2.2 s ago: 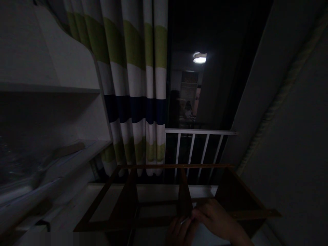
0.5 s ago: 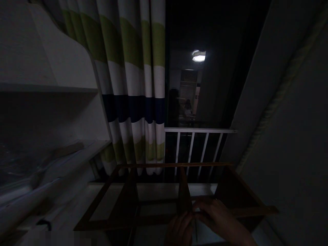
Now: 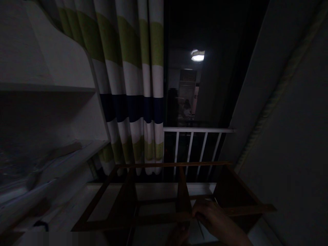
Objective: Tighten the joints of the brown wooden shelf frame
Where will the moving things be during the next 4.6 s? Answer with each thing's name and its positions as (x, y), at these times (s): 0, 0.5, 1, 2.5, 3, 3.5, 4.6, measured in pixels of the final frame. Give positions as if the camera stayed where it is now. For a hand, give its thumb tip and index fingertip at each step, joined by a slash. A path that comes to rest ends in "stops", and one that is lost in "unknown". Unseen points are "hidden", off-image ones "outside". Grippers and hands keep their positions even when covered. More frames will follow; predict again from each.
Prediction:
small metal hex key: (200, 228) (202, 224) (204, 222) (198, 225) (197, 224) (198, 226) (199, 213)
right hand: (200, 216)/(192, 219) (202, 213)/(195, 215) (202, 211)/(199, 213) (195, 216)/(189, 217) (197, 216)/(189, 216) (197, 217)/(189, 215) (207, 217)/(199, 215)

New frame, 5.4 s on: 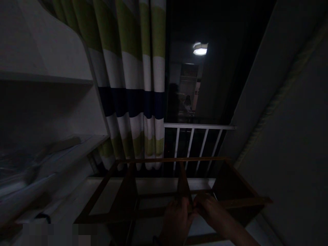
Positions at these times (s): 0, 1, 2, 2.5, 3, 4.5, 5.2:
left hand: (192, 214)/(188, 207) (194, 213)/(187, 208) (190, 213)/(188, 208) (189, 213)/(185, 202) (193, 215)/(184, 202) (188, 213)/(186, 203) (188, 215)/(187, 200)
right hand: (199, 209)/(194, 211) (196, 204)/(194, 202) (195, 212)/(193, 213) (193, 213)/(192, 212) (192, 210)/(192, 205) (194, 217)/(190, 203) (198, 215)/(190, 203)

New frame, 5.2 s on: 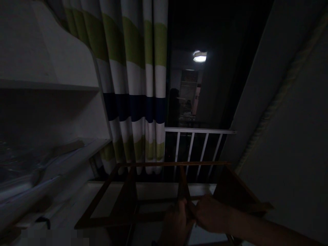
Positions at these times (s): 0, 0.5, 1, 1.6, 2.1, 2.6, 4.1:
small metal hex key: hidden hidden hidden (201, 215) (198, 221) hidden hidden
left hand: (188, 220)/(187, 205) (189, 220)/(186, 206) (189, 218)/(187, 207) (189, 219)/(186, 208) (190, 221)/(186, 206) (190, 220)/(186, 206) (181, 170)/(183, 165)
right hand: (198, 220)/(190, 208) (201, 216)/(201, 219) (197, 216)/(193, 208) (199, 220)/(190, 204) (202, 217)/(190, 209) (198, 216)/(193, 209) (192, 163)/(190, 163)

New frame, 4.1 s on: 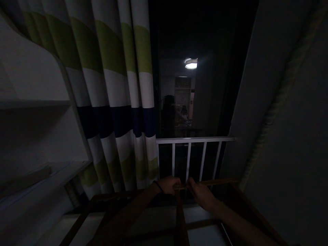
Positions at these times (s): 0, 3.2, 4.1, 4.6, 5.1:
left hand: (177, 196)/(180, 188) (177, 191)/(177, 190) (178, 189)/(181, 193) (176, 190)/(176, 192) (178, 193)/(176, 192)
right hand: (190, 187)/(188, 186) (185, 186)/(181, 183) unknown

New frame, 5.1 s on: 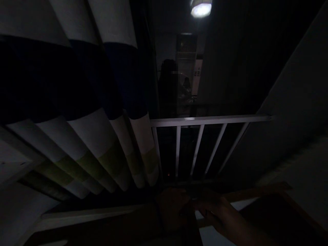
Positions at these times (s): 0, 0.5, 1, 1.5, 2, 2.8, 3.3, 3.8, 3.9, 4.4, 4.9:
small metal hex key: hidden hidden hidden hidden hidden (202, 212) (201, 221) (199, 219) (198, 217) (200, 215) (201, 220)
left hand: (192, 218)/(187, 211) (194, 219)/(185, 209) (187, 224)/(188, 209) (197, 228)/(191, 204) (197, 218)/(192, 208) (201, 221)/(194, 208) (201, 222)/(193, 207) (202, 223)/(193, 207) (203, 225)/(194, 209) stops
right hand: (205, 212)/(190, 213) (203, 210)/(196, 215) (198, 211)/(191, 211) (199, 209)/(191, 200) (218, 200)/(206, 186) (206, 216)/(203, 201) (201, 220)/(197, 213) (202, 223)/(197, 211) (203, 222)/(198, 210) (206, 228)/(201, 212) (208, 230)/(200, 217)

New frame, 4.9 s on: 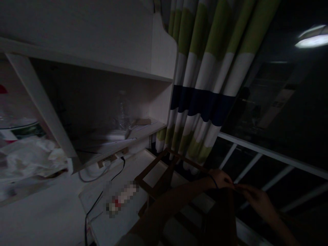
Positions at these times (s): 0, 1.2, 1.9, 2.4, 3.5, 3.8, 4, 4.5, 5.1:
small metal hex key: (238, 187) (236, 184) (237, 186) (234, 184) (239, 185) (239, 184) (242, 181) hidden hidden
left hand: (237, 189)/(232, 185) (232, 191)/(215, 179) (226, 192)/(215, 180) (226, 193)/(215, 180) stops
right hand: (241, 190)/(237, 188) (237, 180)/(231, 179) (237, 185)/(238, 188) (235, 185)/(231, 185) (242, 182)/(239, 187) (242, 182)/(239, 188) (236, 184)/(232, 190) (231, 183)/(225, 179) (239, 178)/(234, 176)

